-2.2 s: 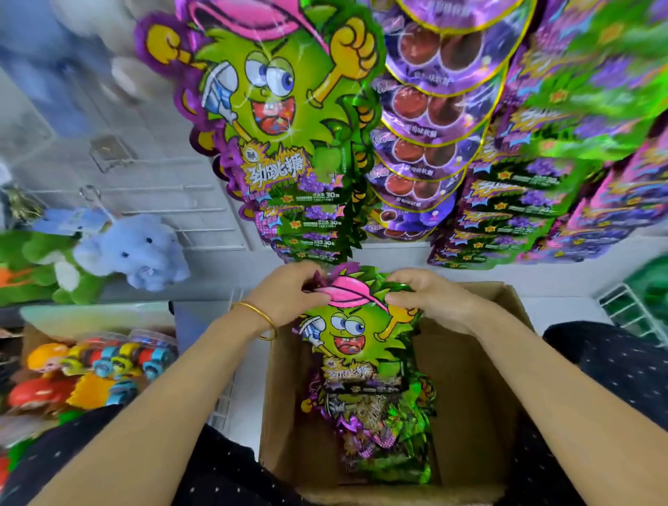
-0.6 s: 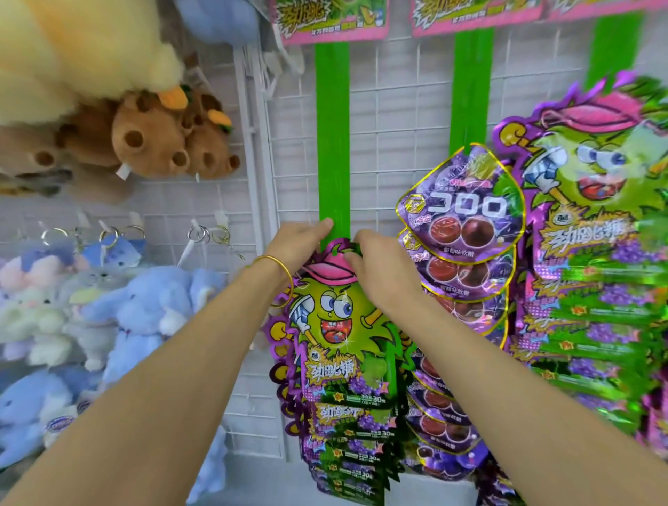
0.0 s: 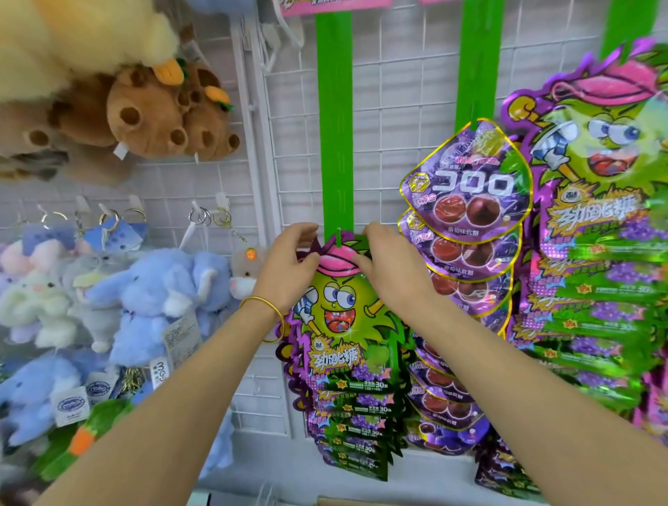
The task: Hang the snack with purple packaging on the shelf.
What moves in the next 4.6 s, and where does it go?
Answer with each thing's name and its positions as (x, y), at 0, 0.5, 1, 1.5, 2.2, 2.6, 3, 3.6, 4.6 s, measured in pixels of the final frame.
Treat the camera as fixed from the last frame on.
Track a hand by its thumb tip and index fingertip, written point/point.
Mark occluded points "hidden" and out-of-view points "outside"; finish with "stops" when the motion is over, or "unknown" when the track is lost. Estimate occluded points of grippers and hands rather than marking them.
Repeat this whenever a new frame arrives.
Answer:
purple-green cartoon candy packet: (342, 313) (354, 372) stops
purple-green cartoon candy packet: outside outside outside outside outside (373, 394) (348, 280) (346, 279) (350, 324)
left hand: (314, 254)/(318, 226) (354, 471)/(373, 448) (369, 471)/(378, 457) (362, 499)/(362, 478) outside/(358, 502) (332, 253)/(326, 243) (334, 165)/(332, 183) (334, 159)/(330, 185) (365, 490)/(374, 476)
right hand: (346, 249)/(366, 237) outside/(406, 489) outside outside (400, 495)/(393, 437) (372, 320)/(371, 318) (342, 200)/(355, 196) (344, 199)/(360, 192) outside

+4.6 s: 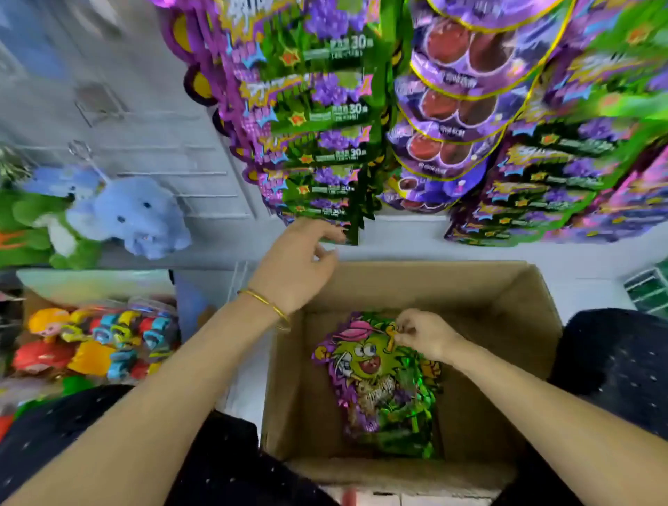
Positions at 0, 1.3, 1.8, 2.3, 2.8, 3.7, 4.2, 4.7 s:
purple-green cartoon candy packet: (371, 367) (367, 326) (352, 296) outside hidden outside hidden hidden
purple-green cartoon candy packet: hidden (372, 407) (372, 407) (372, 407) (372, 407) (372, 407) (372, 407) (348, 376)
left hand: (333, 248)/(344, 235) (324, 285)/(305, 254) (340, 280)/(337, 277) outside unknown
right hand: (393, 336)/(396, 323) (420, 317)/(412, 309) (404, 265)/(396, 227) outside unknown

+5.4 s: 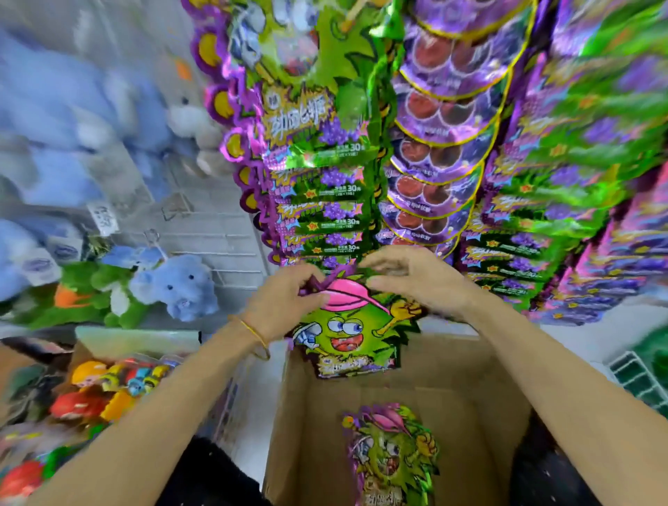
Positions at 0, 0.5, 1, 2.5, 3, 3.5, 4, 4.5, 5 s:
purple-green cartoon candy packet: (350, 326) (310, 6) outside hidden hidden hidden outside stops
purple-green cartoon candy packet: (391, 457) (391, 457) (391, 457) (391, 457) (387, 441) (379, 379) (367, 296) outside outside
left hand: (331, 298)/(326, 294) outside outside (346, 348)/(352, 326) (350, 344)/(356, 327) (346, 369)/(348, 336) (328, 255)/(330, 253) outside outside
right hand: (368, 287)/(360, 274) outside outside (407, 417)/(419, 402) (406, 431)/(418, 411) (389, 380)/(385, 372) (372, 248)/(375, 251) outside outside

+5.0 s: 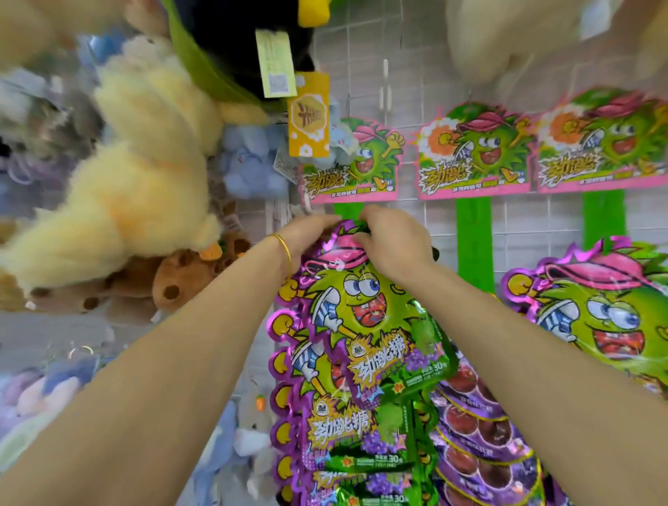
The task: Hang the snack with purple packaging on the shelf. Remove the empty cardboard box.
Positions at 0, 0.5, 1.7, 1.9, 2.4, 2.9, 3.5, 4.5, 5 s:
purple-green cartoon candy packet: (371, 311) (366, 314) (349, 330) (349, 330) (349, 330) hidden hidden hidden hidden
left hand: (343, 218)/(342, 230) (341, 214)/(340, 225) (347, 374)/(326, 329) (351, 386)/(335, 341) outside outside unknown
right hand: (354, 228)/(364, 224) (372, 231)/(371, 226) (386, 342)/(399, 298) (388, 354)/(400, 311) outside outside outside unknown

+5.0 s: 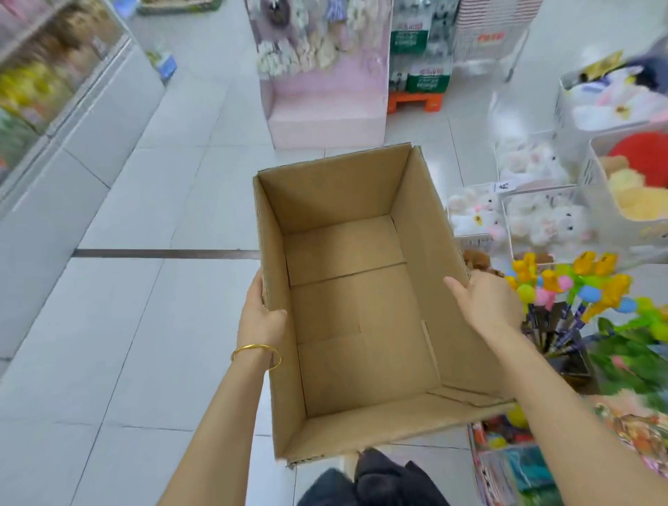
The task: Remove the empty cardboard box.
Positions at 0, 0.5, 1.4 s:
open brown cardboard box: (365, 308) (384, 94) (450, 53)
left hand: (277, 314)/(274, 263) (328, 89)/(334, 64) (432, 35)/(435, 31)
right hand: (449, 274)/(470, 298) (447, 69)/(456, 80) (470, 66)/(469, 70)

